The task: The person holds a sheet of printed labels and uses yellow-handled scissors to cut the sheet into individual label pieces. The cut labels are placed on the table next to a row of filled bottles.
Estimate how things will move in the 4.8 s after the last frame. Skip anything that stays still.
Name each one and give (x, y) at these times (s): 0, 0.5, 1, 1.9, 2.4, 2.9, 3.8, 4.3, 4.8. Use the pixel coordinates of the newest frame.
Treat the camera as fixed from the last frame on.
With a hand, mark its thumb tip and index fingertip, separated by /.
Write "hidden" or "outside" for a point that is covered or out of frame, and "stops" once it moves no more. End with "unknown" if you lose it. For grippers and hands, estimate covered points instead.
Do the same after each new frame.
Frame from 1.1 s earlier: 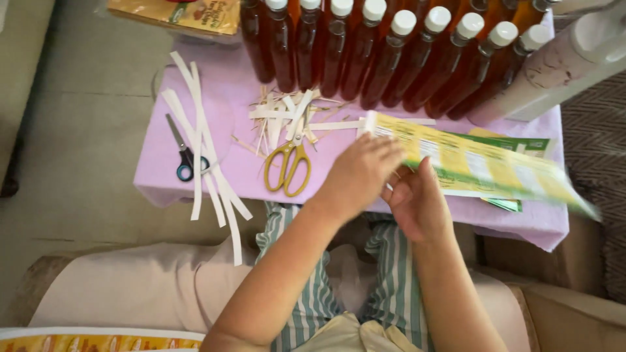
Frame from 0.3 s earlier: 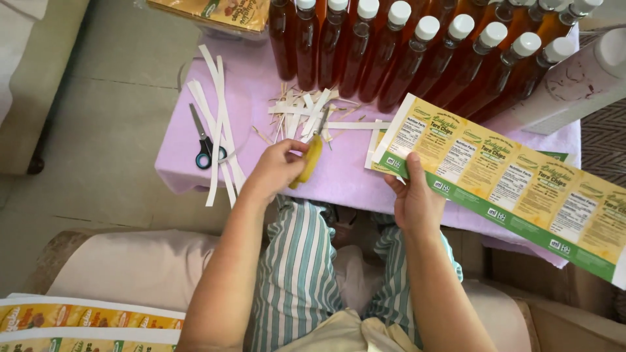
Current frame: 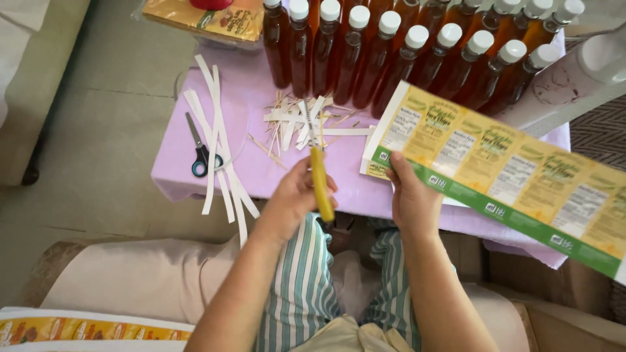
yellow-handled scissors: (317, 164) (378, 155) (382, 156) (379, 155) (377, 156) (378, 157) (375, 149) stops
yellow and green label sheet: (501, 176) (530, 137) (519, 123) (522, 124) (526, 129) (528, 131) (524, 132) (518, 133) (519, 133)
left hand: (334, 194)/(322, 153) (390, 172)/(371, 131) (385, 180)/(374, 134) (381, 179)/(373, 136) (379, 180)/(372, 138) (380, 180)/(376, 145) (386, 170)/(375, 136) (380, 166)/(370, 133) (383, 168)/(373, 137)
right hand: (395, 152)/(413, 145) (426, 124)/(434, 117) (421, 120)/(431, 102) (418, 123)/(427, 107) (415, 125)/(425, 111) (417, 125)/(424, 111) (403, 131)/(409, 120) (399, 126)/(406, 115) (396, 120)/(403, 109)

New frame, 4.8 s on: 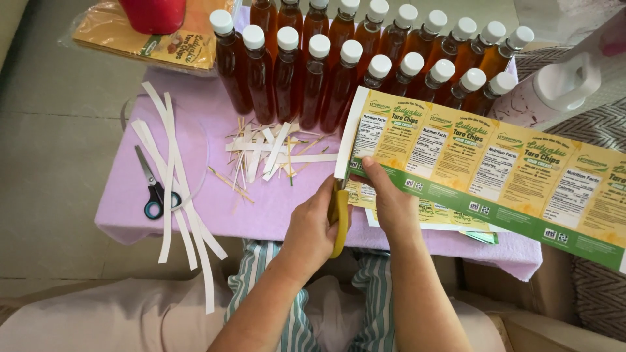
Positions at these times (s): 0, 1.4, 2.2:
yellow-handled scissors: (341, 191) (337, 182) (333, 177)
yellow and green label sheet: (487, 171) (477, 175) (474, 177)
left hand: (354, 208)/(341, 175) (350, 197)/(335, 161) (350, 193)/(330, 158)
right hand: (364, 157)/(371, 145) (353, 166)/(367, 147) (347, 177)/(361, 159)

